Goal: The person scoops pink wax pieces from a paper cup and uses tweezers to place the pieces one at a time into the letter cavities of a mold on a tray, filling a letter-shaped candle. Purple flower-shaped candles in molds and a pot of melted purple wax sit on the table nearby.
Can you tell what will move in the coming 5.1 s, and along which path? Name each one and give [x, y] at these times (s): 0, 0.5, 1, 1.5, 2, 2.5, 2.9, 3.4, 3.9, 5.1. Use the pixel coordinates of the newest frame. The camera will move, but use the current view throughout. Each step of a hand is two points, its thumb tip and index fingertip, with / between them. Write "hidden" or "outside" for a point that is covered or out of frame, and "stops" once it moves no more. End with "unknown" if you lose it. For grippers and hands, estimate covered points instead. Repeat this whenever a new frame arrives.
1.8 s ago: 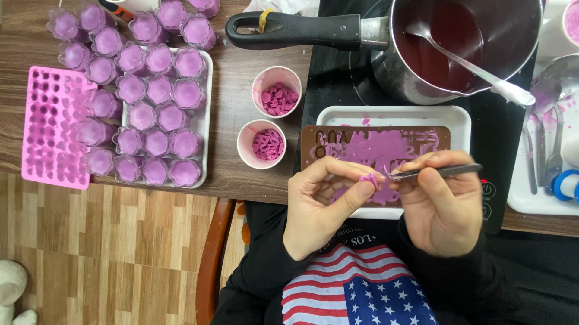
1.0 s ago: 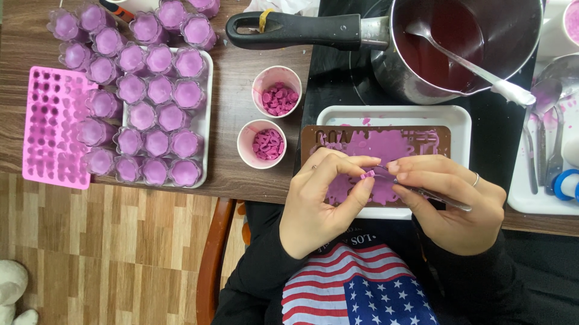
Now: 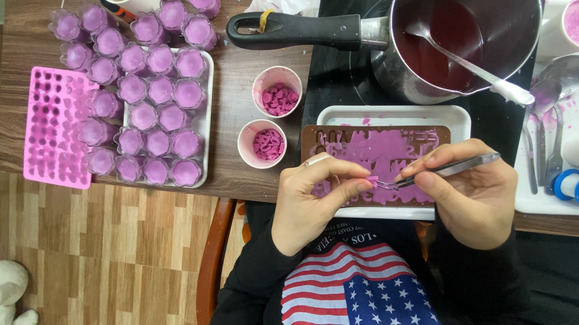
metal tweezers: [441, 171] [439, 167] [444, 166] [444, 168] [443, 173] [444, 174] [445, 174] [444, 173] [444, 172] [431, 166]
small pink wax letter: [372, 181] [375, 179] [379, 176] [377, 174] [376, 172] [376, 173] [377, 174] [377, 174] [376, 174] [363, 166]
left hand: [367, 187]/[367, 172] [369, 187]/[372, 167] [383, 192]/[373, 165] [384, 186]/[370, 157] [380, 184]/[367, 159] [377, 183]/[367, 159] [378, 184]/[367, 160] [378, 185]/[369, 162] [377, 185]/[367, 161] [355, 179]/[355, 158]
right hand: [422, 176]/[431, 166] [421, 171]/[427, 163] [427, 167]/[434, 159] [427, 167]/[433, 162] [428, 168]/[436, 164] [426, 170]/[435, 166] [423, 168]/[435, 167] [425, 171]/[436, 165] [425, 169]/[434, 163] [408, 166]/[419, 151]

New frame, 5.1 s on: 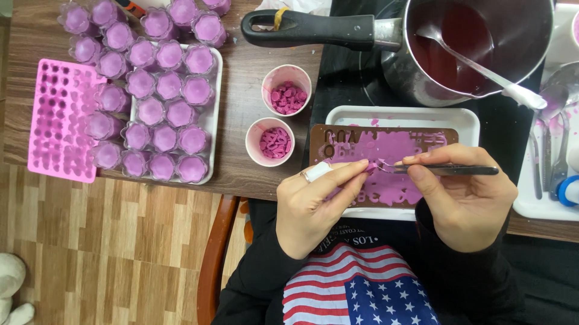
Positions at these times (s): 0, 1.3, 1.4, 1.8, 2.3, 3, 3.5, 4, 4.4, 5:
metal tweezers: [439, 169] [378, 162] [402, 157] [419, 156] [418, 157] [403, 181] [387, 179] [386, 183] stops
brown silicone letter mold: [384, 166] [384, 166] [384, 166] [383, 176] [390, 176] [391, 175] [390, 178] [386, 178] stops
small pink wax letter: [372, 167] [266, 146] hidden hidden hidden hidden hidden hidden hidden hidden
left hand: [363, 180]/[364, 159] [268, 155]/[258, 139] [292, 164]/[281, 144] [330, 169]/[311, 130] [342, 168]/[326, 134] [344, 161]/[324, 126] [346, 162]/[319, 123] [344, 163]/[304, 116] [345, 163]/[299, 114] [343, 165]/[292, 114]
right hand: [415, 169]/[428, 153] [375, 166]/[384, 143] [390, 161]/[408, 129] [409, 160]/[429, 128] [411, 161]/[428, 130] [385, 177]/[380, 162] [370, 174]/[366, 156] [367, 177]/[364, 162] stops

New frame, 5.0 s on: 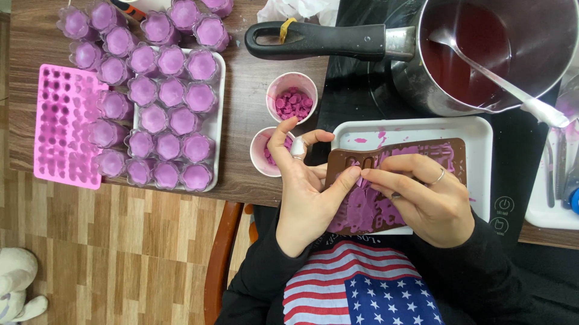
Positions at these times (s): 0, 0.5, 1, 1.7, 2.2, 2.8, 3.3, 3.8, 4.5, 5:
metal tweezers: [396, 194] [397, 194] [398, 194] [396, 193] [400, 192] [436, 180] [442, 179] [427, 187] [422, 184] [412, 188]
small round pink wax letter: [362, 180] [362, 178] [362, 178] [363, 180] [367, 181] [391, 165] [395, 180] [388, 183] [391, 183] [374, 186]
left hand: [352, 171]/[299, 118] [351, 170]/[296, 119] [350, 170]/[295, 121] [350, 170]/[297, 122] [346, 165]/[299, 124] [352, 162]/[338, 123] [386, 194]/[393, 168] [385, 192]/[386, 168] [387, 197]/[392, 162] [375, 196]/[370, 173]
right hand: [378, 186]/[371, 169] [378, 184]/[369, 172] [378, 189]/[373, 177] [376, 188]/[376, 179] [378, 189]/[377, 179] [395, 173]/[401, 161] [406, 176]/[407, 166] [395, 186]/[391, 179] [399, 184]/[386, 178] [385, 184]/[375, 182]

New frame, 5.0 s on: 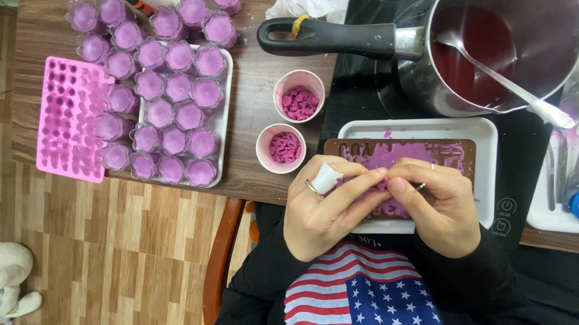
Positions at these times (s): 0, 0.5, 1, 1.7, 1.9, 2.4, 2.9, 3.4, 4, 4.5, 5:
metal tweezers: [420, 187] [378, 183] [366, 198] [451, 162] [451, 154] [462, 152] [470, 152] [499, 179] [429, 179] [429, 183] [425, 192]
small round pink wax letter: [383, 183] [300, 167] [280, 155] hidden hidden hidden hidden hidden hidden hidden hidden
left hand: [384, 193]/[380, 169] [307, 177]/[292, 156] [284, 164]/[272, 143] [364, 162]/[354, 118] [371, 153]/[360, 112] [380, 166]/[386, 136] [383, 171]/[379, 144] [388, 159]/[392, 129] [390, 153]/[386, 121] [390, 154]/[380, 125] [389, 149]/[373, 124]
right hand: [393, 182]/[382, 180] [354, 175]/[339, 166] [342, 178]/[333, 166] [491, 160]/[452, 150] [448, 156]/[442, 144] [455, 151]/[455, 139] [465, 151]/[467, 141] [502, 178]/[480, 163] [398, 180]/[407, 147] [396, 182]/[405, 151] [404, 178]/[401, 165]

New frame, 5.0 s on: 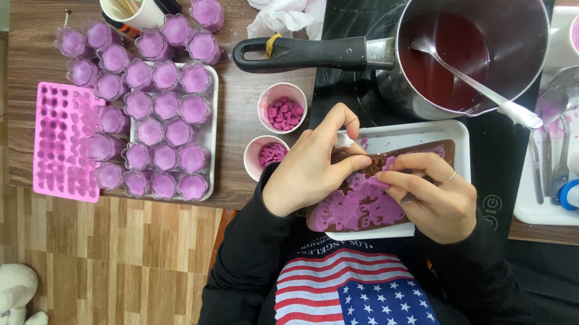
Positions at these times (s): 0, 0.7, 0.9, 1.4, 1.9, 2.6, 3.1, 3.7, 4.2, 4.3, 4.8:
metal tweezers: [407, 198] [433, 202] [437, 196] [439, 197] [439, 204] [466, 181] [438, 179] [444, 175] [435, 175] stops
angular pink wax letter: [378, 181] [389, 179] [397, 175] [395, 187] [382, 188] [365, 188] [360, 183] [361, 176] [369, 178] [371, 179] [374, 182]
left hand: [368, 159]/[350, 136] [368, 177]/[368, 164] [375, 197]/[389, 157] [387, 206]/[391, 173] [382, 203]/[386, 171] [357, 199]/[367, 177] [350, 185]/[362, 166] [352, 185]/[357, 163] [360, 188]/[363, 165] [360, 188]/[365, 166] [361, 192]/[369, 170]
right hand: [387, 185]/[382, 173] [391, 179]/[406, 171] [396, 180]/[406, 167] [405, 181]/[396, 179] [395, 190]/[396, 180] [505, 177]/[443, 178] [427, 184]/[417, 173] [434, 177]/[426, 169] [427, 176]/[418, 171] [423, 177]/[415, 172] [421, 178]/[414, 171]

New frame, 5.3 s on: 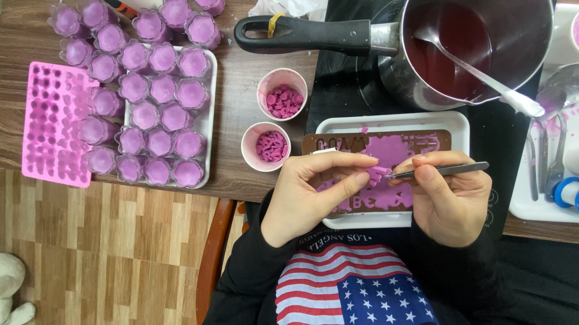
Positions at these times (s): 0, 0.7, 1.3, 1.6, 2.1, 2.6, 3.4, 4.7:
metal tweezers: [438, 171] [436, 171] [427, 184] [437, 182] [441, 172] [438, 171] [447, 178] [443, 205]
angular pink wax letter: [378, 173] [386, 165] [374, 181] [373, 179] [372, 168] [376, 175] [375, 178] [375, 185]
left hand: [364, 181]/[373, 161] [368, 188]/[390, 160] [366, 187]/[382, 141] [366, 186]/[380, 154] [359, 176]/[367, 156] [363, 182]/[370, 161] [362, 181]/[369, 165] [360, 187]/[370, 172]
right hand: [427, 171]/[421, 164] [409, 166]/[413, 155] [394, 177]/[400, 161] [398, 177]/[405, 162] [428, 174]/[424, 169] [421, 173]/[418, 169] [422, 177]/[423, 172] [406, 195]/[418, 184]

